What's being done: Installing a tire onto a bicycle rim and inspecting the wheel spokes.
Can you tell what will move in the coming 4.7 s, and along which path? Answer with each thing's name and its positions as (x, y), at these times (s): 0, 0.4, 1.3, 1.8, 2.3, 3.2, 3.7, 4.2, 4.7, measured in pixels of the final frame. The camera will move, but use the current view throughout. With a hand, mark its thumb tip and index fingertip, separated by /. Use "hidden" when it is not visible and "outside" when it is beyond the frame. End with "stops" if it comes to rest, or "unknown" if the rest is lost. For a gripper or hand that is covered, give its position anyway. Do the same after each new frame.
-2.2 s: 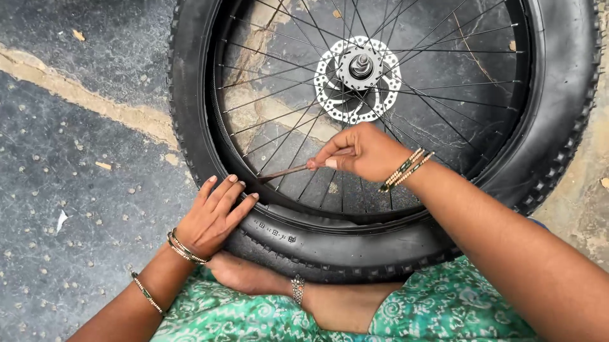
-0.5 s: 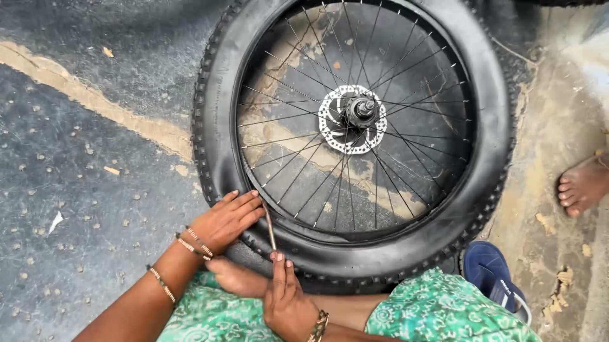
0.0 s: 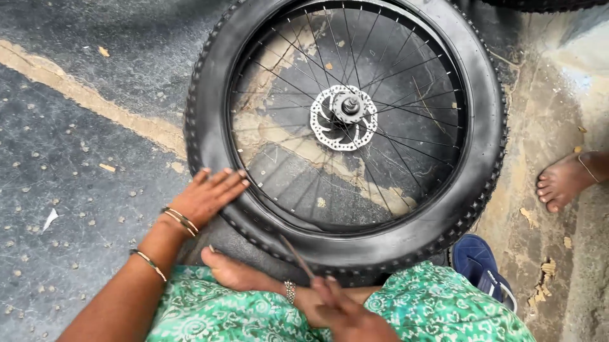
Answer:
bicycle wheel with fat black tire: (346, 118) (340, 112) (372, 118) (369, 117) (357, 118) (361, 114) (365, 111) (364, 115) (366, 126)
metal tire lever with reddish handle: (310, 274) (358, 220) (327, 169) (313, 164) (279, 202) (308, 151) (293, 134) (269, 169) (267, 198)
left hand: (222, 198)/(247, 179) (249, 259)/(283, 187) (260, 225)/(279, 200) (260, 240)/(285, 203) (257, 233)/(280, 203) (246, 195)/(261, 181) (244, 212)/(267, 178) (231, 225)/(245, 189) (249, 151)/(199, 123)
right hand: (332, 315)/(326, 308) (393, 246)/(381, 218) (343, 167)/(333, 162) (327, 153)/(320, 153) (257, 240)/(273, 225) (327, 160)/(319, 151) (304, 126)/(300, 124) (276, 191)/(268, 173) (254, 242)/(271, 228)

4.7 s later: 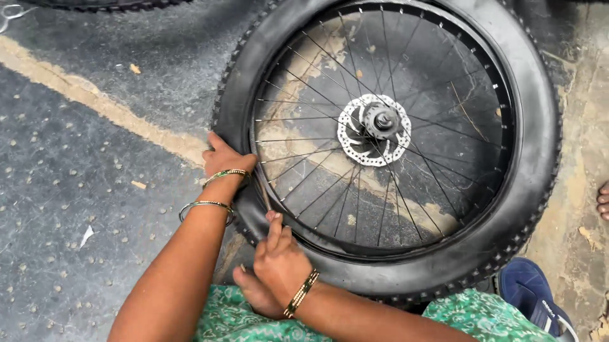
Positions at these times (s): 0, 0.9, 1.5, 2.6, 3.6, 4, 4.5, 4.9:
bicycle wheel with fat black tire: (378, 129) (398, 121) (384, 121) (378, 110) (365, 115) (370, 115) (375, 112) (369, 108)
metal tire lever with reddish handle: (270, 211) (365, 206) (333, 178) (287, 232) (290, 244) (347, 195) (337, 179) (313, 204)
left hand: (254, 160)/(204, 133) (273, 163)/(265, 155) (266, 164)/(259, 155) (269, 161)/(264, 150) (268, 197)/(216, 159) stops
right hand: (257, 257)/(275, 242) (390, 222)/(373, 210) (352, 172)/(343, 171) (283, 278)/(281, 252) (308, 270)/(300, 260) (368, 193)/(360, 187) (347, 156)/(341, 157) (318, 207)/(314, 203)

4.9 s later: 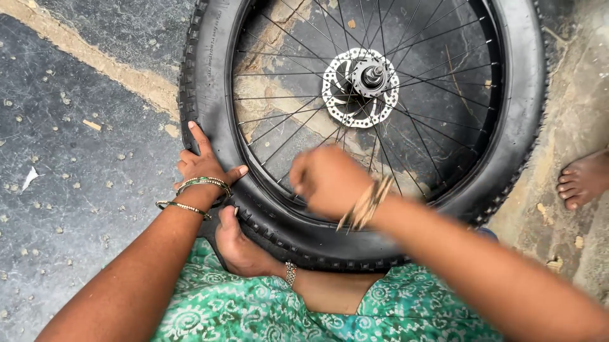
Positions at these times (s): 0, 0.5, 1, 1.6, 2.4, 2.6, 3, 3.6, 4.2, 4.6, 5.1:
bicycle wheel with fat black tire: (363, 88) (359, 82) (368, 97) (358, 96) (362, 95) (357, 94) (358, 83) (374, 103) (370, 80) (370, 82) (367, 86)
metal tire lever with reddish handle: (299, 188) (290, 240) (274, 233) (357, 218) (335, 170) (326, 176) (302, 233) (282, 234) (278, 182) (293, 183) (280, 217)
left hand: (248, 172)/(187, 122) (249, 163)/(186, 114) (260, 210)/(251, 169) (251, 219)/(249, 174) (255, 222)/(256, 175) (254, 221)/(253, 175) (257, 213)/(255, 168) (237, 195)/(239, 149) (250, 211)/(250, 149) (250, 206)/(252, 148) (250, 208)/(255, 155)
right hand: (304, 192)/(300, 187) (288, 281)/(287, 264) (279, 277)/(273, 257) (378, 242)/(367, 224) (351, 147)/(341, 151) (337, 156)/(329, 158) (294, 274)/(299, 258) (267, 274)/(259, 254) (283, 215)/(275, 202) (301, 194)/(295, 184) (296, 247)/(285, 230)

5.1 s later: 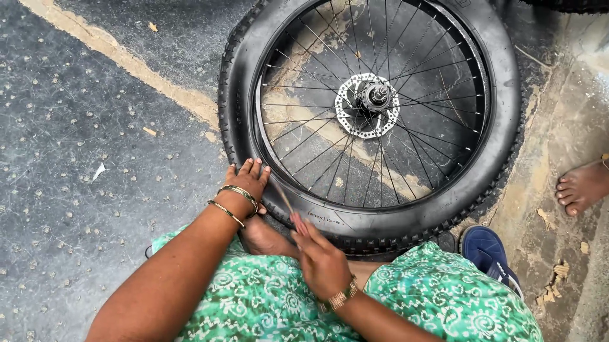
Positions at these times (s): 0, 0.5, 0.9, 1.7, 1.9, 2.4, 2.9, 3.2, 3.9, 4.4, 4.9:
bicycle wheel with fat black tire: (368, 106) (369, 109) (374, 110) (367, 105) (365, 102) (372, 105) (373, 110) (376, 106) (390, 115) (392, 115) (386, 112)
metal tire lever with reddish handle: (292, 214) (343, 175) (347, 166) (302, 166) (304, 194) (302, 219) (321, 183) (331, 152) (362, 171) (360, 173) (341, 162)
left hand: (262, 214)/(268, 166) (263, 214)/(270, 167) (263, 216)/(272, 169) (261, 213)/(268, 165) (261, 212)/(267, 164) (248, 188)/(261, 149) (263, 190)/(262, 157) (293, 193)/(282, 155) (273, 199)/(298, 166) (282, 201)/(296, 168) (275, 203)/(294, 167)
right hand: (306, 242)/(296, 225) (365, 179)/(354, 168) (371, 155)/(360, 156) (314, 181)/(316, 171) (301, 218)/(301, 213) (301, 255)/(298, 238) (332, 192)/(328, 180) (353, 188)/(337, 166) (377, 181)/(370, 172) (370, 179)/(364, 172) (352, 157)/(345, 157)

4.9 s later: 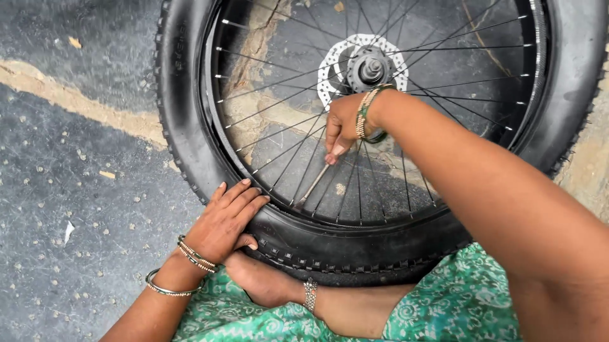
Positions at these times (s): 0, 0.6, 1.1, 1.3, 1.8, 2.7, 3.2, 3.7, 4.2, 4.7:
bicycle wheel with fat black tire: (367, 80) (373, 75) (362, 87) (352, 82) (358, 83) (360, 85) (351, 83) (354, 92) stops
metal tire lever with reddish handle: (324, 168) (319, 174) (315, 264) (315, 229) (316, 175) (293, 160) (302, 186) (299, 242) (283, 258) (263, 248)
left hand: (257, 245)/(266, 195) (252, 244)/(272, 187) (258, 245)/(256, 179) (258, 245)/(261, 180) (248, 242)/(259, 188) (243, 249)/(258, 190) (243, 248)/(257, 189) (242, 253)/(246, 182) (248, 245)/(248, 188) (225, 227)/(228, 188)
right hand: (337, 159)/(329, 157) (323, 146)/(312, 143) (307, 303)/(292, 287) (316, 256)/(314, 250) (322, 167)/(327, 159) (290, 147)/(294, 135) (297, 189)/(302, 181) (289, 245)/(286, 233) (282, 302)/(279, 292) (262, 300)/(252, 288)

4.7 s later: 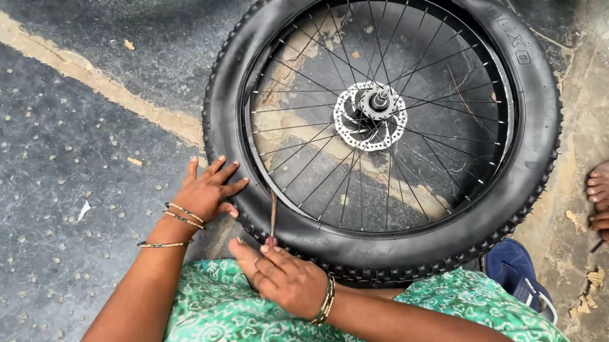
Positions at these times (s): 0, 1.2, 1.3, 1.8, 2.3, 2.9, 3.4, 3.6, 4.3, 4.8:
bicycle wheel with fat black tire: (375, 117) (365, 113) (366, 115) (393, 109) (397, 106) (391, 111) (393, 106) (389, 109) (383, 109) (387, 106)
metal tire lever with reddish handle: (272, 235) (291, 232) (345, 210) (394, 194) (415, 221) (362, 193) (343, 181) (338, 180) (318, 168) (313, 164)
left hand: (235, 215)/(246, 180) (276, 233)/(262, 184) (275, 229)/(263, 177) (299, 239)/(323, 202) (291, 229)/(314, 210) (284, 228)/(308, 212) (284, 225)/(308, 206) (268, 229)/(294, 196) (258, 209)/(281, 196) (263, 205)/(288, 192)
right hand: (261, 282)/(255, 268) (308, 262)/(300, 256) (362, 249)/(348, 233) (403, 223)/(393, 212) (432, 216)/(423, 212) (372, 197)/(379, 200) (352, 180)/(359, 186) (346, 179)/(356, 181) (326, 165)/(338, 156) (319, 153)/(316, 154)

